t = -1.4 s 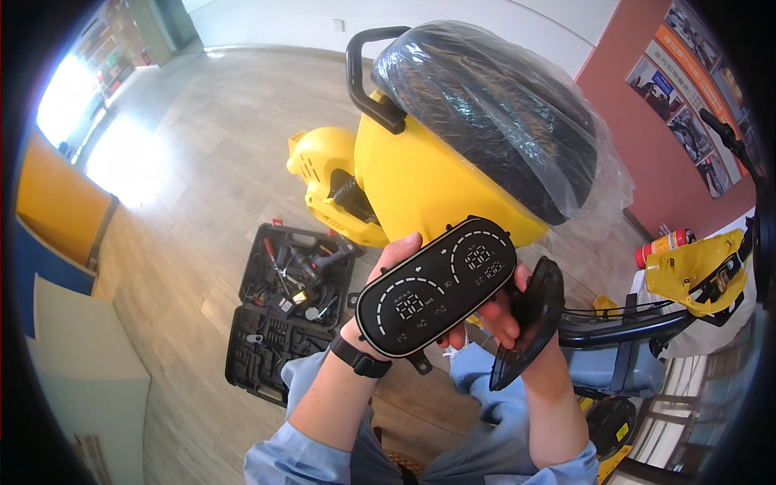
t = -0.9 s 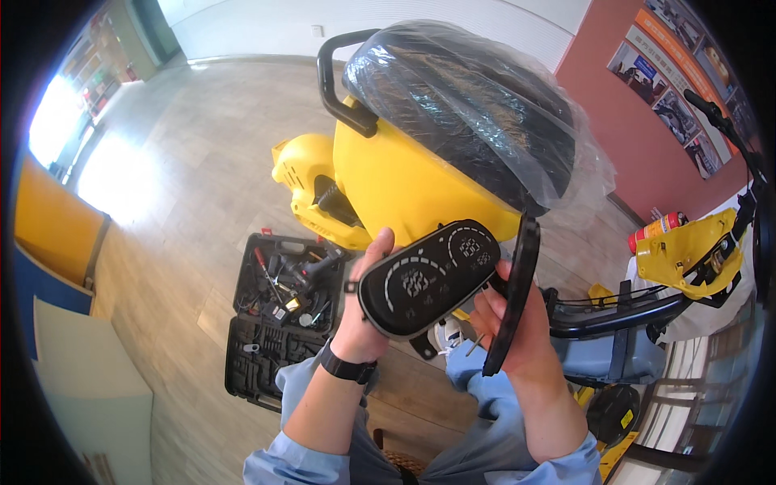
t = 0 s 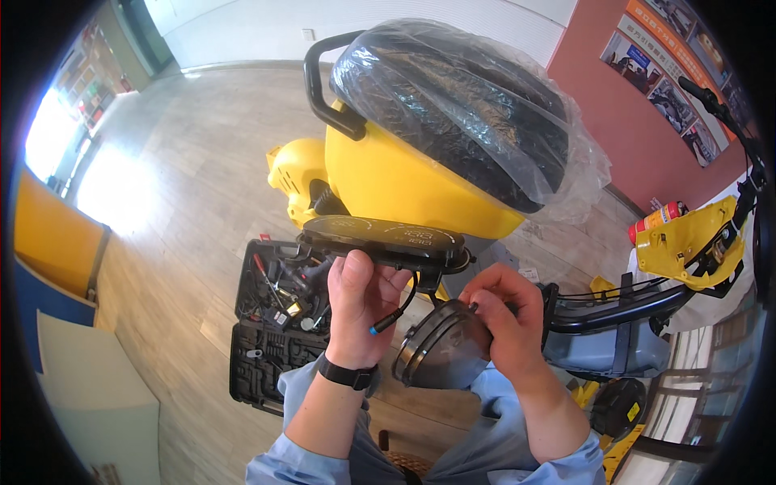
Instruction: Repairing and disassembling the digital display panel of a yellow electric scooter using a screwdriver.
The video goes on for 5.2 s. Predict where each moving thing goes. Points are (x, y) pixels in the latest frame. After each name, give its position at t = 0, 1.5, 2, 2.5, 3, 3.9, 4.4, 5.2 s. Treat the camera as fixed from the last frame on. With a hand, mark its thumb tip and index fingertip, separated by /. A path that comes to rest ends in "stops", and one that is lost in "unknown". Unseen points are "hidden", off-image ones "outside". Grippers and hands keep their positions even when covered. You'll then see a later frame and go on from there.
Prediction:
black digital display panel: (383, 244) (390, 260) (383, 258) (377, 228) (375, 253) (380, 262) (378, 265) (345, 260)
tinted plastic display cover: (444, 347) (423, 351) (421, 359) (417, 350) (418, 349) (422, 340) (424, 346) (481, 315)
black-handled screwdriver: (507, 312) (502, 333) (501, 338) (496, 324) (501, 327) (505, 317) (505, 320) (555, 314)
left hand: (345, 256)/(381, 236) (312, 260)/(374, 224) (301, 251)/(384, 228) (312, 236)/(388, 223) (333, 265)/(371, 224) (357, 275)/(367, 241) (360, 282)/(371, 241) (286, 247)/(375, 227)
right hand: (472, 292)/(466, 294) (465, 313)/(483, 296) (458, 319)/(485, 310) (456, 308)/(466, 297) (459, 313)/(477, 268) (463, 293)/(465, 275) (460, 298)/(466, 280) (516, 337)/(529, 286)

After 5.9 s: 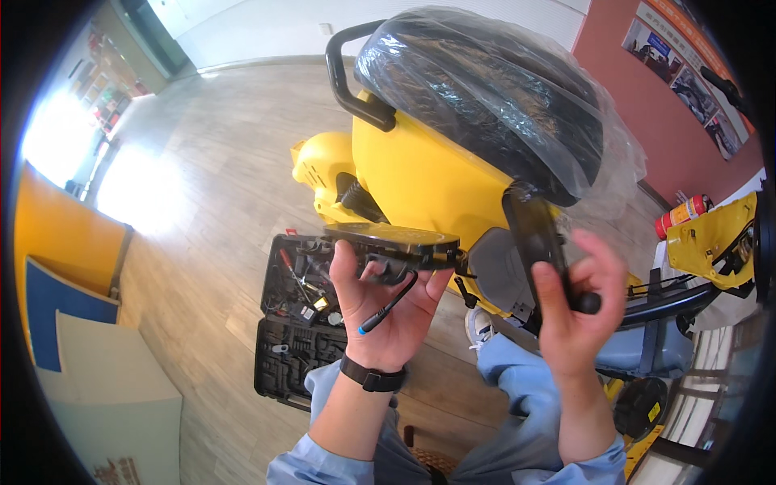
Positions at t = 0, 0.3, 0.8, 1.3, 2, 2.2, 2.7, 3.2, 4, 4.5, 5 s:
black digital display panel: (393, 246) (425, 248) (429, 232) (443, 213) (447, 250) (441, 276) (417, 255) (353, 248) (361, 247) (367, 245) (379, 247)
tinted plastic display cover: (536, 246) (486, 261) (476, 304) (485, 307) (506, 263) (523, 241) (521, 258) (529, 292) (526, 281) (519, 289) (532, 273)
black-handled screwdriver: (584, 303) (539, 292) (541, 286) (557, 273) (560, 294) (553, 315) (560, 292) (603, 327) (582, 333) (570, 336) (598, 302)
left hand: (324, 244)/(400, 215) (392, 233)/(429, 229) (402, 225)/(442, 239) (414, 233)/(431, 254) (412, 279)/(435, 217) (417, 321)/(434, 231) (356, 269)/(409, 228) (286, 253)/(357, 211) (373, 266)/(369, 209) (389, 265)/(372, 210) (423, 284)/(384, 204)
right hand: (535, 270)/(561, 246) (499, 275)/(511, 250) (508, 266)/(512, 252) (519, 260)/(523, 261) (523, 276)/(533, 253) (525, 283)/(535, 258) (516, 275)/(535, 251) (530, 331)/(562, 299) (523, 311)/(534, 296) (520, 322)/(536, 290) (549, 289)/(570, 267)

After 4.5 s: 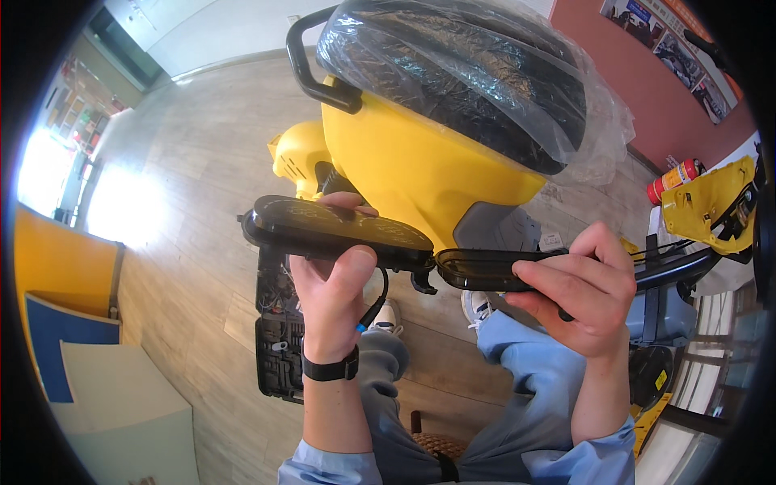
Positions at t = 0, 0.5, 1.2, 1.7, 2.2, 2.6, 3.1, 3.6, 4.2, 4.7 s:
black digital display panel: (339, 234) (351, 235) (350, 241) (347, 239) (322, 234) (353, 207) (350, 212) (309, 216) (404, 248) (456, 248)
tinted plastic display cover: (500, 269) (511, 251) (510, 252) (495, 257) (476, 260) (370, 304) (322, 309) (311, 308) hidden hidden
black-handled screwdriver: (566, 314) (594, 275) (595, 259) (586, 261) (557, 268) (418, 286) (393, 274) (372, 262) (496, 269) (516, 274)
left hand: (363, 253)/(344, 196) (397, 270)/(354, 189) (413, 266)/(354, 197) (408, 263)/(348, 197) (378, 237)/(313, 195) (388, 219)/(328, 191) (363, 220)/(343, 213) (324, 219)/(316, 209) (420, 281)/(402, 225) (483, 303)/(454, 228)
right hand: (510, 302)/(525, 266) (539, 264)/(560, 239) (551, 253)/(561, 233) (540, 257)/(551, 236) (514, 255)/(533, 244) (399, 296)/(410, 283) (350, 315)/(346, 312) (360, 272)/(362, 273) (449, 308)/(451, 229) (471, 309)/(478, 230)

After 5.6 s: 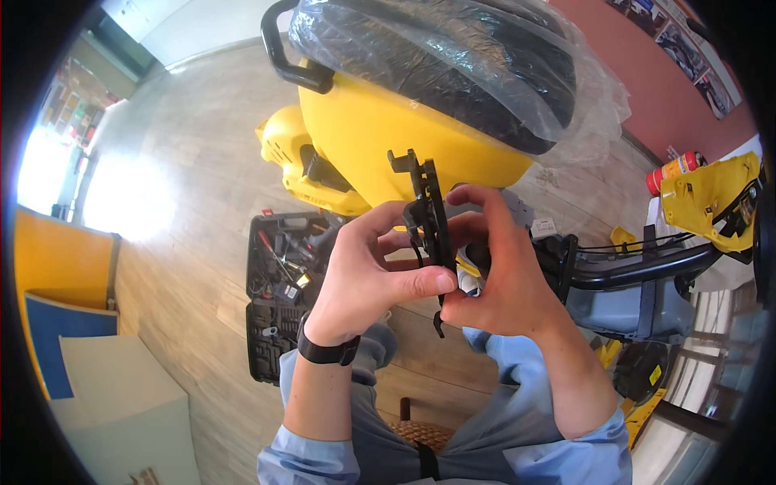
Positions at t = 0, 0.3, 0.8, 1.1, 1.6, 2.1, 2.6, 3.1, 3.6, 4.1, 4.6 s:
black digital display panel: (432, 230) (435, 229) (411, 220) (420, 226) (420, 224) (450, 247) (460, 254) (466, 264) (428, 269) (413, 338) (446, 312)
black-handled screwdriver: (478, 256) (481, 252) (494, 259) (483, 262) (469, 264) (529, 241) (526, 247) (525, 255) (523, 268) (547, 329) (538, 265)
left hand: (453, 280)/(432, 208) (453, 266)/(436, 216) (424, 231)/(412, 202) (433, 240)/(420, 210) (433, 241)/(422, 212) (456, 309)/(441, 214) (456, 315)/(444, 222) (457, 321)/(448, 224) (425, 337)/(452, 241) (330, 378)/(449, 302) (427, 354)/(454, 297)
right hand: (440, 295)/(455, 200) (442, 290)/(456, 206) (449, 301)/(452, 217) (442, 303)/(443, 221) (435, 306)/(441, 229) (472, 284)/(492, 170) (478, 294)/(483, 178) (467, 295)/(493, 198) (455, 305)/(477, 202) (469, 324)/(472, 281) (450, 287)/(492, 251)

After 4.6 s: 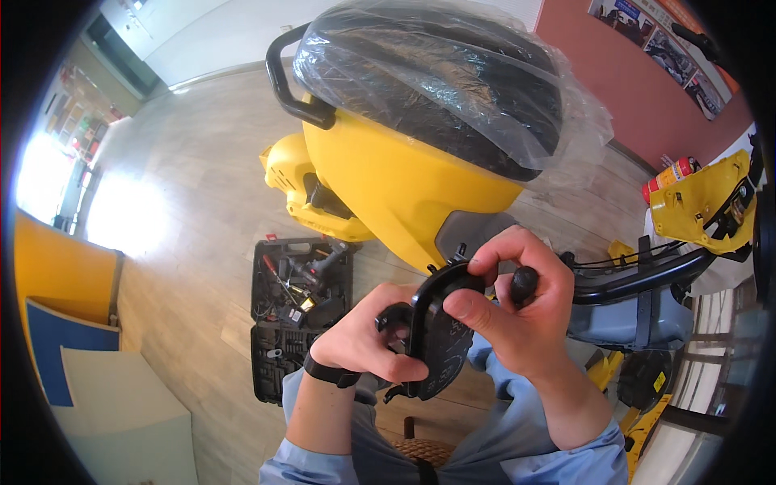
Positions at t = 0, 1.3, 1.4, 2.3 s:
black digital display panel: (441, 330) (358, 225) (313, 232) (308, 361)
black-handled screwdriver: (523, 285) (487, 258) (485, 257) (453, 334)
left hand: (426, 368)/(450, 317) (346, 227)/(358, 213) (299, 223)/(315, 227) (298, 364)/(304, 361)
right hand: (443, 307)/(482, 274) (464, 248)/(458, 238) (456, 252)/(462, 251) (443, 349)/(454, 331)

